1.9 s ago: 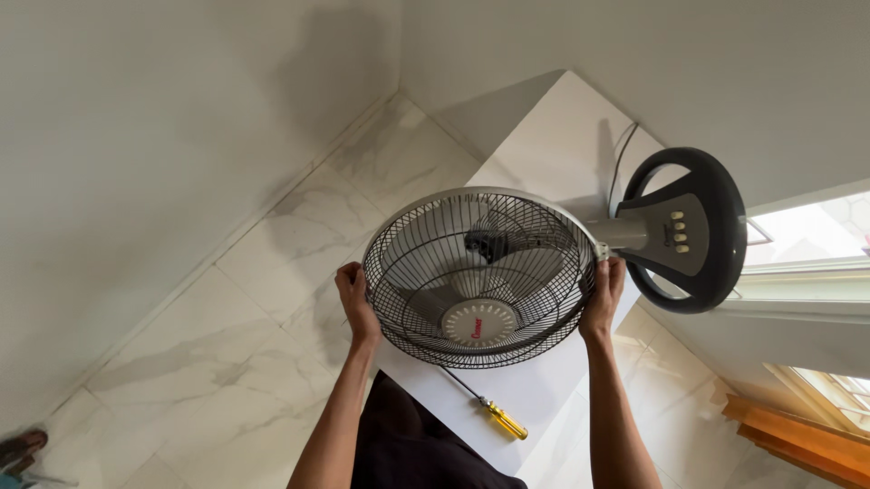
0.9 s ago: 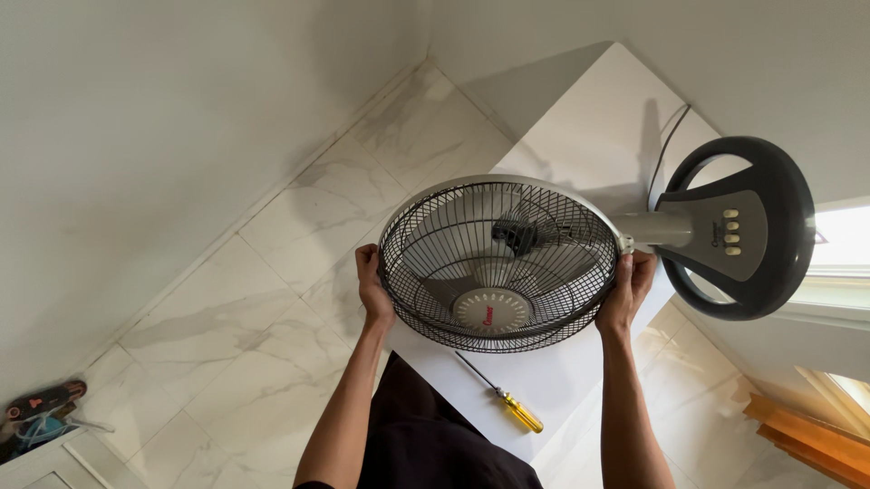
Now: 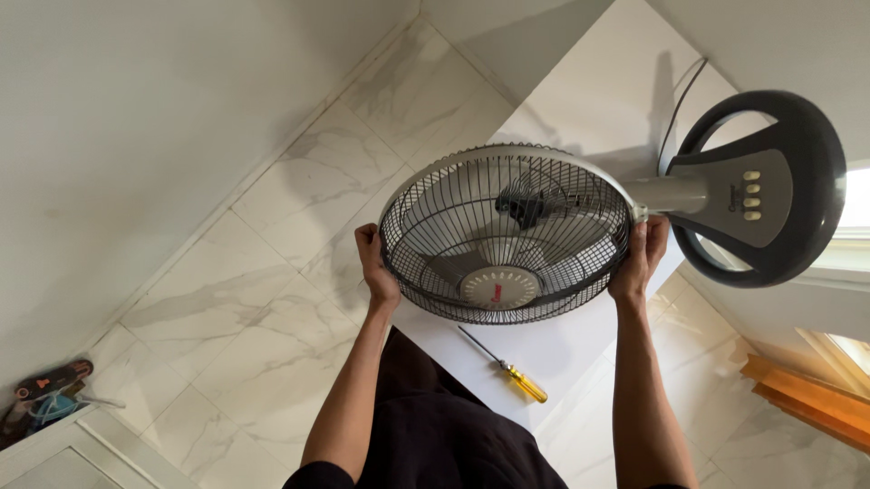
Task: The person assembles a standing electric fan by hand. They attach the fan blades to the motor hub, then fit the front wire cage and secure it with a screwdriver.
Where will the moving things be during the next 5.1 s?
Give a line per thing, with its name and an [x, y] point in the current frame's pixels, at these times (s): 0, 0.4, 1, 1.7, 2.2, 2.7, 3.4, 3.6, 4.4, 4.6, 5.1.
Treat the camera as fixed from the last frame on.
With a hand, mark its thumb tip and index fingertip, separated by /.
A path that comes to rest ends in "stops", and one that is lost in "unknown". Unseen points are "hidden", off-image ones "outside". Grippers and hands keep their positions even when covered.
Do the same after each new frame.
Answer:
left hand: [374, 234]/[380, 232] [373, 237]/[377, 235] [376, 240]/[375, 238] [379, 234]/[379, 230] [377, 224]/[379, 220] [382, 226]/[380, 224] [379, 228]/[387, 219] [376, 228]/[385, 218] [374, 229]/[379, 218] [376, 229]/[381, 219] [375, 226]/[374, 212]
right hand: [642, 222]/[638, 228] [641, 223]/[636, 228] [642, 222]/[630, 215] [637, 218]/[625, 205] [637, 224]/[631, 204] [640, 224]/[631, 208] [656, 222]/[637, 226] [663, 229]/[642, 228] [632, 264]/[599, 243] [633, 265]/[601, 244] [625, 263]/[594, 242]

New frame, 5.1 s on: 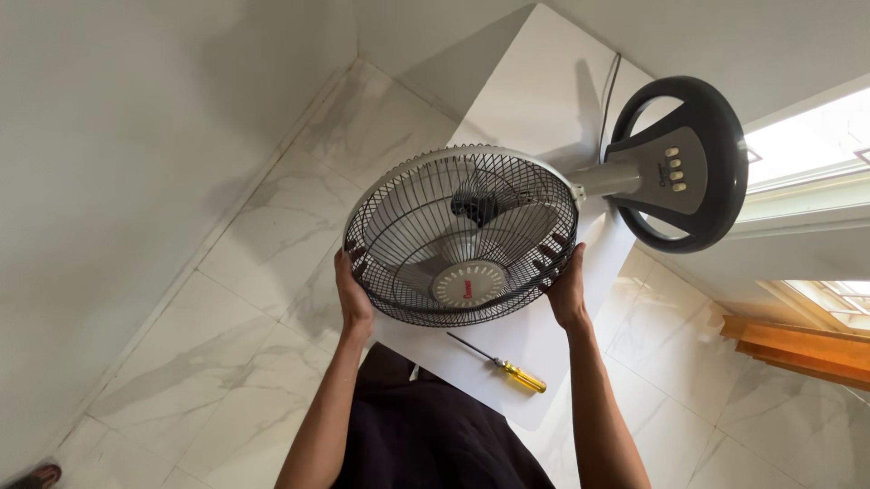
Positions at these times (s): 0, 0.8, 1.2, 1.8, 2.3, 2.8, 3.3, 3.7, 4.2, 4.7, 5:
left hand: [343, 257]/[341, 245] [389, 279]/[341, 233] [383, 276]/[339, 237] [387, 274]/[346, 235] [391, 268]/[345, 230] [393, 262]/[344, 225] [392, 264]/[337, 222] stops
right hand: [584, 248]/[554, 235] [573, 255]/[567, 233] [568, 253]/[576, 227] [572, 250]/[577, 227] [555, 257]/[575, 230] [555, 265]/[571, 241] [571, 253]/[577, 227] [569, 247]/[579, 221] [559, 250]/[577, 218] [561, 244]/[575, 216] [558, 241]/[576, 217]

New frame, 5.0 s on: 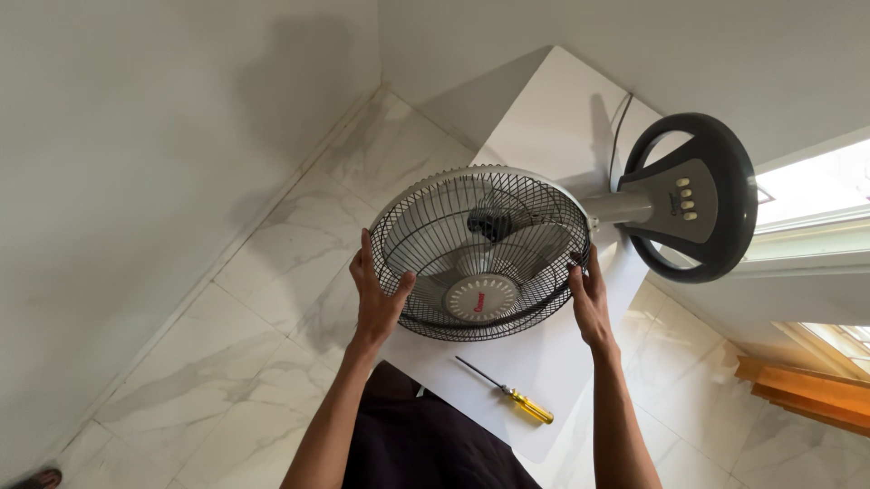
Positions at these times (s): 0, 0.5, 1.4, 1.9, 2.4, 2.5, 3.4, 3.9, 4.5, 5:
black wire front fan cage: [480, 253] [481, 254] [474, 253] [465, 244] [466, 243] [466, 242] [463, 251] [468, 253] [464, 251] [464, 259]
yellow-handled screwdriver: [506, 388] [506, 388] [506, 388] [506, 388] [510, 395] [517, 397] [568, 384] [607, 306] [596, 291] [595, 295]
left hand: [412, 276]/[361, 233] [412, 279]/[358, 236] [430, 329]/[385, 303] [419, 326]/[389, 301] [419, 325]/[386, 301] [420, 324]/[380, 299] [419, 325]/[357, 298] [425, 320]/[351, 271] [417, 292]/[351, 245] [417, 304]/[348, 257]
right hand: [574, 267]/[592, 245] [579, 269]/[595, 246] [577, 282]/[595, 253] [501, 392]/[515, 361] [511, 406]/[514, 389] [516, 407]/[521, 391] [537, 368]/[544, 362] [575, 291]/[580, 274] [569, 287]/[563, 277] [572, 289]/[562, 280]

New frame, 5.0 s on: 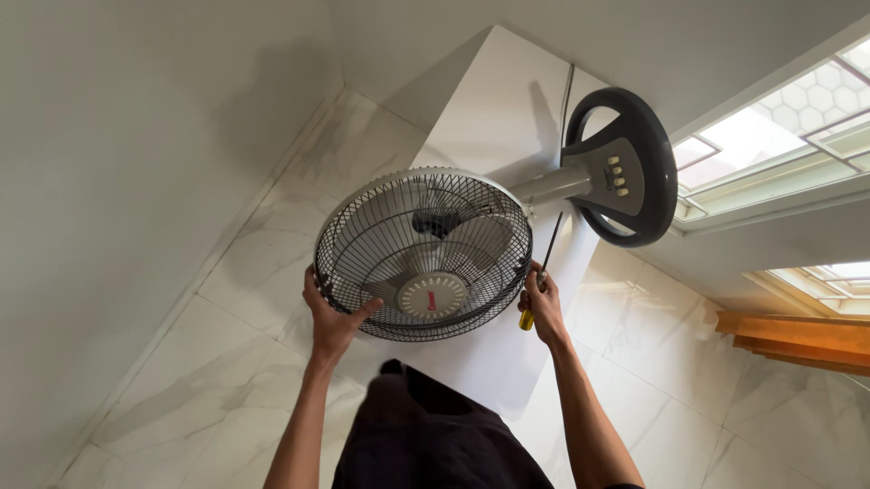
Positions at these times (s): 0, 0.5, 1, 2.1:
yellow-handled screwdriver: [542, 273] [545, 276] [550, 273] [572, 259]
left hand: [378, 302]/[309, 265] [387, 304]/[306, 261] [508, 285]/[526, 194] [510, 284]/[518, 201]
right hand: [530, 270]/[524, 262] [534, 272]/[530, 262] [528, 270]/[523, 260] [557, 265]/[553, 277]

